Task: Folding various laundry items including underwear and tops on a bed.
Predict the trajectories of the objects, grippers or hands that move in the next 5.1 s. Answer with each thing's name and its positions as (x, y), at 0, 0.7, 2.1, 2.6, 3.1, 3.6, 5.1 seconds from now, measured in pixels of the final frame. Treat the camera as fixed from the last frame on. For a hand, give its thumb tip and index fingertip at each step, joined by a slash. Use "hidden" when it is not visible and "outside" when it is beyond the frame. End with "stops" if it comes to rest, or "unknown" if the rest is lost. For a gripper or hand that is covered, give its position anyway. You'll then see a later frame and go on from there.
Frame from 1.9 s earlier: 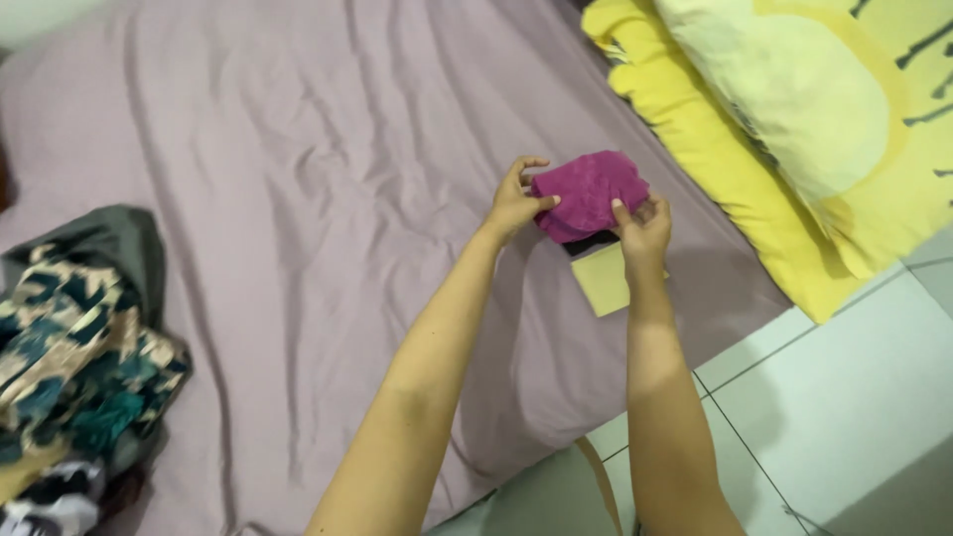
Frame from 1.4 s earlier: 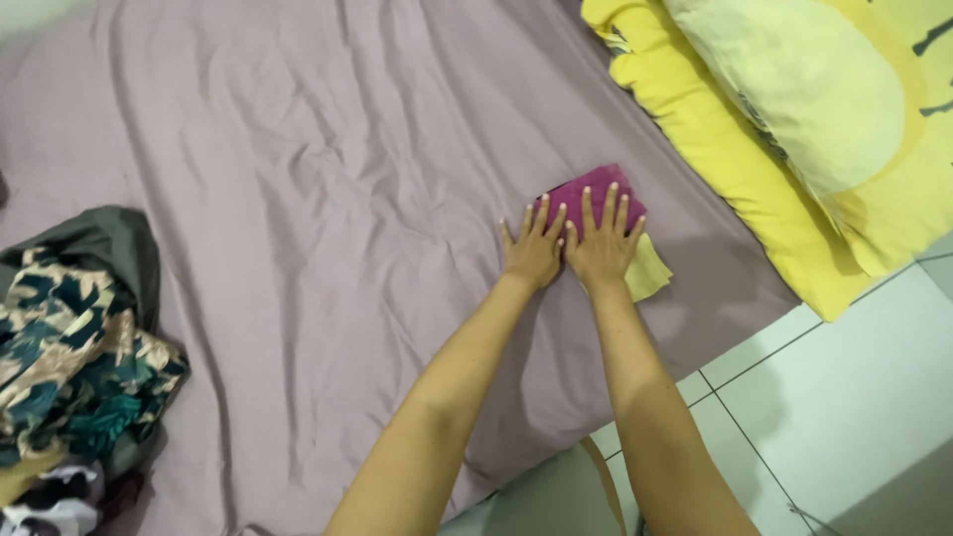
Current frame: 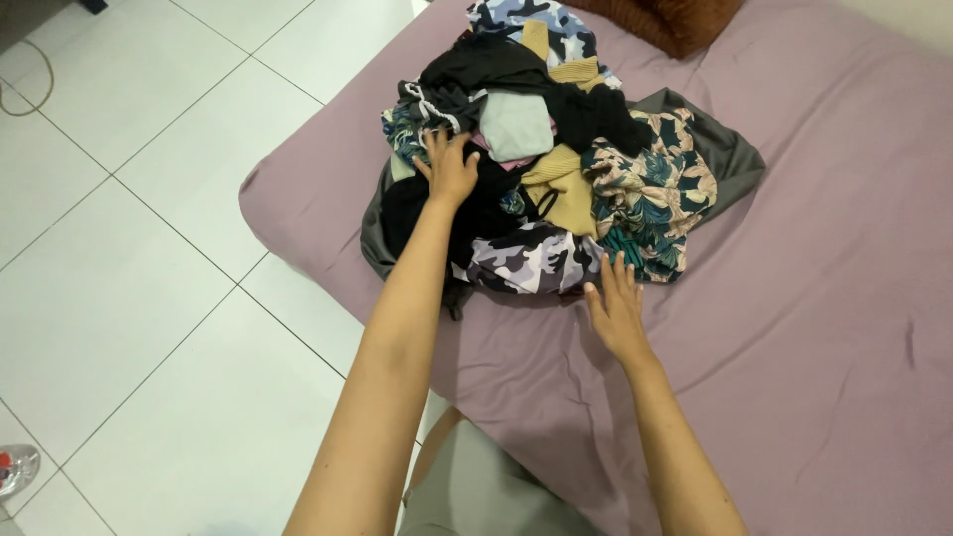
dark gray underwear with white trim: (436, 112) (636, 351) (811, 390) (679, 398) (670, 402) (661, 405) (687, 430)
left hand: (477, 156)/(468, 132) (709, 321)/(717, 301) (690, 276)/(707, 274) (552, 374)/(565, 366) (639, 414)/(657, 377) (578, 371)/(556, 344) (689, 438)/(680, 397)
right hand: (586, 286)/(606, 253) (709, 333)/(695, 312) outside (771, 516)/(769, 514) (644, 402)/(665, 371) (707, 368)/(744, 346) (727, 453)/(769, 464)

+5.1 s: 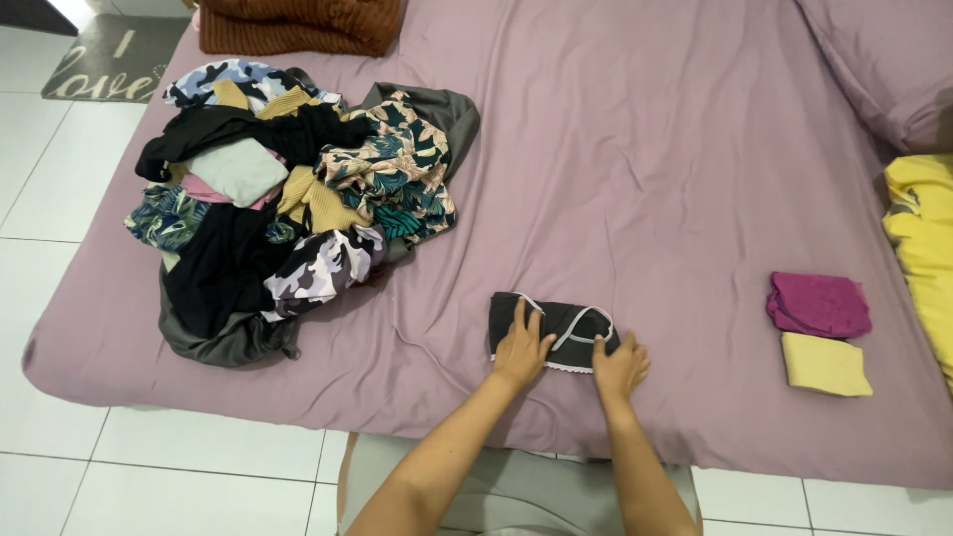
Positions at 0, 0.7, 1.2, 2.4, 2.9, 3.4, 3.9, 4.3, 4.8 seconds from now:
dark gray underwear with white trim: (554, 332) (525, 322) (525, 321) (789, 282) (811, 309) stops
pale mint underwear: (238, 170) (238, 170) (238, 170) (238, 170) (238, 170) (238, 170) (238, 170) (238, 170) (270, 172)
left hand: (555, 336)/(535, 308) (507, 325)/(504, 303) (503, 330)/(492, 303) (754, 283)/(736, 255) (747, 283)/(758, 238) (654, 312)/(668, 276) (436, 294)/(428, 257) (301, 191)/(273, 184) (289, 190)/(283, 181)
right hand: (598, 334)/(632, 325) (537, 336)/(542, 295) (505, 345)/(512, 307) (808, 281)/(824, 266) (790, 277)/(835, 251) (670, 286)/(691, 253) (477, 300)/(484, 260) (459, 295)/(462, 259) (461, 287)/(465, 257)

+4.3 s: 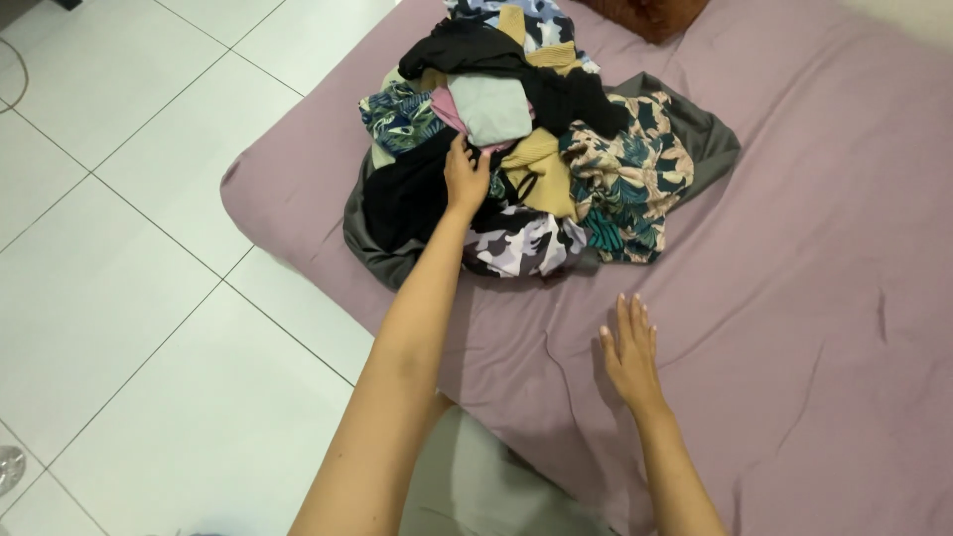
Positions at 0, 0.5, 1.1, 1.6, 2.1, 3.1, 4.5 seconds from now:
pale mint underwear: (490, 107) (503, 134) (616, 413) (686, 416) (694, 434) (749, 464) (749, 464)
rose pink underwear: (445, 107) (452, 122) (590, 380) (625, 392) (637, 397) (725, 411) (651, 442)
light pink underwear: hidden hidden hidden (589, 426) (618, 409) stops
left hand: (489, 150)/(464, 130) (489, 149)/(480, 134) (577, 375)/(586, 364) (566, 348)/(569, 333) (608, 435)/(610, 378) (672, 337)/(675, 325) (622, 445)/(655, 419)
right hand: (603, 333)/(622, 297) (614, 329)/(630, 298) (577, 443)/(607, 383) (672, 412)/(662, 388) (676, 428)/(677, 409) (774, 421)/(776, 413) (631, 452)/(654, 421)

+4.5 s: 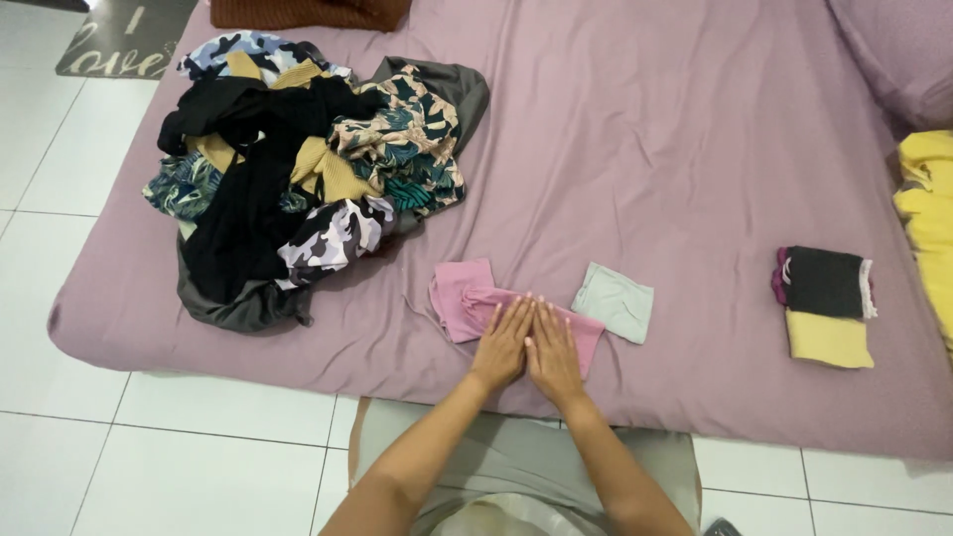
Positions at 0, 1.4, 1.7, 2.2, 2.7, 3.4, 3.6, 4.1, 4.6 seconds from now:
pale mint underwear: (615, 302) (615, 302) (615, 302) (615, 302) (620, 291) (573, 330) (570, 349) (568, 347) (562, 288)
rose pink underwear: (539, 326) (552, 330) (561, 332) (541, 265) stops
left hand: (524, 342)/(536, 307) (562, 369)/(569, 338) (536, 333)/(517, 310) (522, 278)/(510, 273) (573, 304)/(547, 280) (556, 327)/(547, 299) (542, 351)/(539, 314) (570, 371)/(554, 325) (535, 283)/(519, 263)
right hand: (529, 342)/(533, 309) (570, 327)/(572, 314) (565, 344)/(604, 331) (557, 271)/(583, 251) (623, 275)/(626, 270) (596, 321)/(595, 320) (597, 341)/(612, 325) (588, 351)/(607, 320) (585, 285)/(600, 275)

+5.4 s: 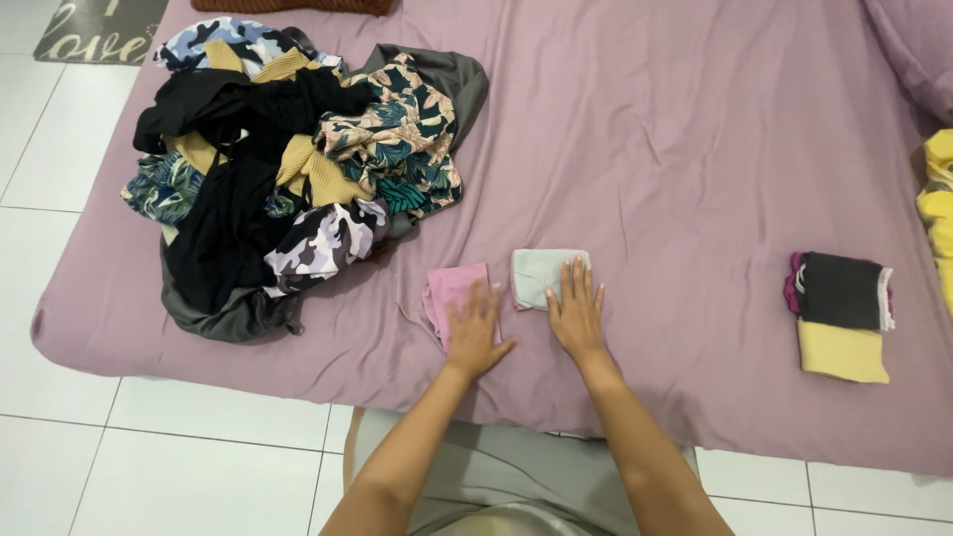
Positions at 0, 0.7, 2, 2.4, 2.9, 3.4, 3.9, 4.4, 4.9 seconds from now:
light pink underwear: (459, 302) (534, 288) (586, 287) (572, 340) (551, 348) (539, 350) (565, 355) (580, 353) (586, 323)
left hand: (521, 345)/(500, 286) (487, 305)/(501, 245) (508, 254)/(503, 251) (493, 282)/(489, 278) (508, 353)/(479, 315) (514, 357)/(499, 315) (520, 346)/(503, 308) (598, 389)/(598, 345) (574, 329)/(571, 314)
right hand: (547, 293)/(567, 261) (550, 331)/(570, 263) (668, 271)/(666, 264) (652, 295)/(652, 285) (607, 349)/(631, 322) (572, 351)/(587, 319) (528, 329)/(548, 304) (603, 338)/(599, 325) (612, 310)/(614, 293)

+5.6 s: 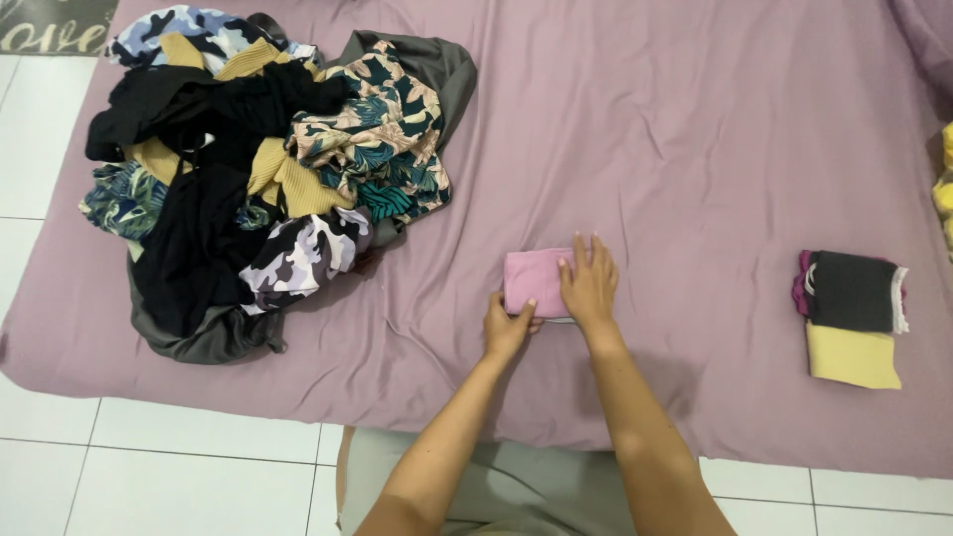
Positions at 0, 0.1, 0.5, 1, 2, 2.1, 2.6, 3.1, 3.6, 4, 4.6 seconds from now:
light pink underwear: (539, 281) (540, 282) (555, 283) (554, 276) (840, 308) (859, 309) (824, 324) (827, 332) (835, 354) stops
left hand: (533, 299)/(518, 291) (530, 299)/(503, 289) (552, 300)/(537, 259) (533, 269)/(497, 240) (801, 306)/(794, 269) (817, 308)/(808, 281) (789, 327)/(765, 306) (784, 291)/(766, 295) (809, 370)/(819, 321) (784, 366)/(793, 314) (485, 288)/(462, 244)
right hand: (560, 263)/(577, 233) (564, 267)/(591, 236) (534, 290)/(538, 255) (597, 271)/(618, 255) (883, 311)/(859, 288) (899, 313)/(889, 296) (847, 323)/(868, 320) (868, 280)/(870, 308) (834, 311)/(859, 291) (817, 317)/(867, 298) (534, 296)/(550, 259)

